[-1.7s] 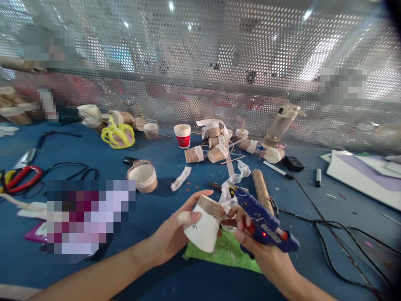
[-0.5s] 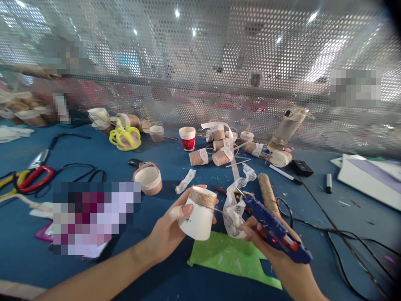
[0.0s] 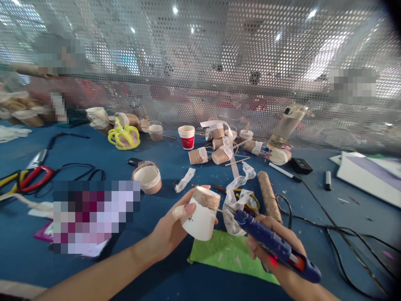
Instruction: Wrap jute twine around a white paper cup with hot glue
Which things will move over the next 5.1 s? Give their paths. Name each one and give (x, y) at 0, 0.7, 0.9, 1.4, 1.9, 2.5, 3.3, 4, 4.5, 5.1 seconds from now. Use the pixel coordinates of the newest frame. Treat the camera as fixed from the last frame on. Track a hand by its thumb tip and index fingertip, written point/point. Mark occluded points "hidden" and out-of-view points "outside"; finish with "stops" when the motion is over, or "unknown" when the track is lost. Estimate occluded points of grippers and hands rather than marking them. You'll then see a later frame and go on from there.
white paper cup with twine band: (201, 213) (205, 216) (206, 216) (206, 216) (206, 216) (205, 215) (205, 216) (210, 221) (217, 229) (214, 227)
blue hot glue gun: (274, 245) (270, 255) (269, 257) (270, 259) (268, 257) (270, 257) (269, 256) (279, 232) (261, 221) (272, 222)
left hand: (194, 204)/(206, 183) (199, 211)/(208, 190) (199, 212)/(203, 189) (199, 214)/(203, 189) (205, 217)/(208, 189) (196, 215)/(204, 189) (196, 213)/(205, 189) (207, 219)/(210, 193) (217, 229)/(217, 202) (216, 228)/(215, 206)
right hand: (248, 242)/(258, 247) (249, 247)/(265, 255) (248, 251)/(269, 255) (253, 250)/(274, 255) (251, 243)/(270, 255) (256, 254)/(259, 255) (251, 246)/(268, 256) (245, 230)/(248, 214) (235, 229)/(239, 224) (240, 227)/(247, 225)

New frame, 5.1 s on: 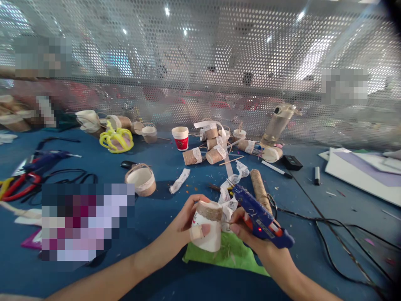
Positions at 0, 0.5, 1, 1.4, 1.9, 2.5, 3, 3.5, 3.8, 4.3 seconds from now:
white paper cup with twine band: (207, 226) (210, 233) (210, 234) (210, 233) (210, 235) (209, 231) (210, 231) (209, 229) (210, 231) (197, 220)
blue hot glue gun: (262, 217) (255, 214) (251, 214) (251, 215) (249, 214) (250, 218) (250, 218) (250, 215) (250, 217) (254, 213)
left hand: (208, 226)/(208, 205) (210, 233)/(211, 213) (211, 238)/(214, 212) (213, 241)/(213, 210) (213, 244)/(215, 210) (216, 244)/(212, 202) (217, 245)/(214, 208) (216, 239)/(211, 205) (218, 242)/(214, 207) (198, 228)/(202, 191)
right hand: (232, 224)/(239, 222) (230, 224)/(235, 230) (227, 224)/(237, 224) (227, 227)/(237, 225) (226, 226)/(234, 228) (225, 229)/(234, 225) (224, 230)/(234, 226) (226, 227)/(237, 225) (224, 231)/(234, 225) (229, 221)/(235, 218)

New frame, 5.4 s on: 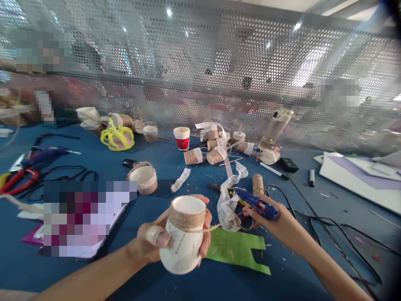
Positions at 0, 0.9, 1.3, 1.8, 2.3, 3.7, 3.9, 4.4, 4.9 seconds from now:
white paper cup with twine band: (185, 234) (191, 203) (199, 217) (196, 213) (196, 211) (197, 213) stops
blue hot glue gun: (257, 205) (296, 238) (273, 219) (255, 238) (255, 243) (252, 252) (252, 252) (253, 252) (255, 251)
left hand: (159, 248)/(203, 200) (186, 203)/(197, 178) (197, 226)/(203, 189) (194, 223)/(199, 189) (200, 220)/(197, 189) (201, 221)/(197, 190) (201, 222)/(197, 191) (199, 222)/(198, 190) (195, 221)/(200, 190)
right hand: (250, 209)/(248, 203) (277, 244)/(267, 227) (243, 217)/(243, 203) (234, 238)/(234, 241) (236, 240)/(237, 244) (240, 241)/(247, 249) (240, 243)/(247, 248) (241, 240)/(239, 241) (241, 242)/(237, 244)

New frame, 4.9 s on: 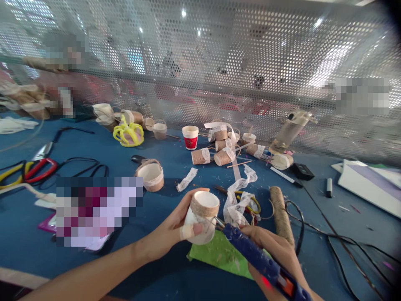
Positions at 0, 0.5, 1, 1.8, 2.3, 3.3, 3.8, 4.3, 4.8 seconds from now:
white paper cup with twine band: (202, 217) (202, 218) (202, 219) (206, 220) (213, 224) (216, 232) stops
blue hot glue gun: (264, 264) (266, 263) (266, 263) (269, 244) (267, 236) (262, 228) (262, 227) (261, 226) (257, 227)
left hand: (201, 225)/(206, 192) (198, 224)/(207, 192) (198, 224)/(207, 193) (208, 225)/(211, 196) (219, 233)/(217, 202) (219, 240)/(222, 207) (218, 242)/(222, 208) (218, 243)/(223, 208) (221, 248)/(226, 210)
right hand: (249, 252)/(244, 253) (249, 253)/(241, 247) (249, 252)/(240, 242) (242, 245)/(241, 229) (237, 236)/(242, 233) (237, 230)/(247, 234) (236, 231)/(245, 230) (234, 231)/(244, 231) (233, 235)/(238, 218)

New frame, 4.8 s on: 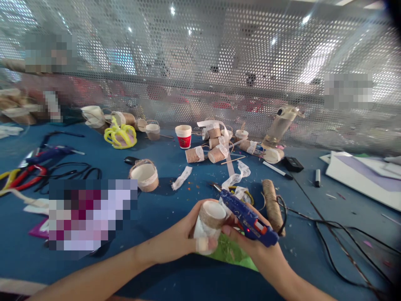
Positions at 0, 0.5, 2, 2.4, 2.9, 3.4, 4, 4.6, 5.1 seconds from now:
white paper cup with twine band: (209, 226) (208, 224) (189, 201) (194, 208) (197, 209) stops
blue hot glue gun: (248, 218) (249, 217) (272, 232) (263, 241) (258, 255) (260, 253) (260, 252) stops
left hand: (215, 240)/(219, 204) (213, 236)/(214, 203) (188, 211)/(195, 185) (191, 221)/(199, 187) (198, 223)/(202, 189) (196, 224)/(202, 188) (195, 221)/(202, 185) (189, 221)/(197, 188) (190, 220)/(200, 193)
right hand: (226, 227)/(231, 211) (225, 224)/(233, 215) (244, 228)/(246, 223) (242, 238)/(252, 246) (241, 248)/(260, 250) (241, 246)/(261, 251) (243, 246)/(260, 249) stops

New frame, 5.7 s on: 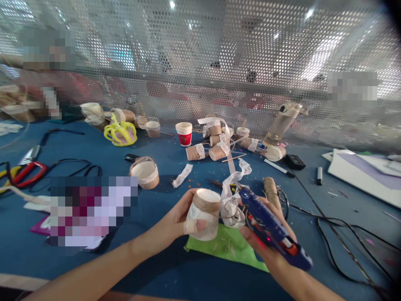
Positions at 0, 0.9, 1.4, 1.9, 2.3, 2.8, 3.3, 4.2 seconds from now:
white paper cup with twine band: (204, 214) (211, 222) (211, 224) (212, 225) (210, 222) (201, 208) stops
blue hot glue gun: (272, 227) (260, 217) (257, 214) (256, 213) (248, 214) (271, 222) (274, 241) (262, 253)
left hand: (203, 222)/(207, 195) (213, 232)/(213, 199) (213, 234)/(214, 201) (212, 236)/(216, 202) (218, 234)/(217, 198) (202, 216)/(206, 190) (193, 219)/(202, 187) (199, 220)/(200, 184)
right hand: (242, 226)/(248, 206) (234, 221)/(242, 224) (233, 220)/(245, 224) (233, 221)/(242, 222) (226, 222)/(232, 214) (238, 225)/(243, 224) (247, 235)/(256, 242) (244, 248)/(264, 249)

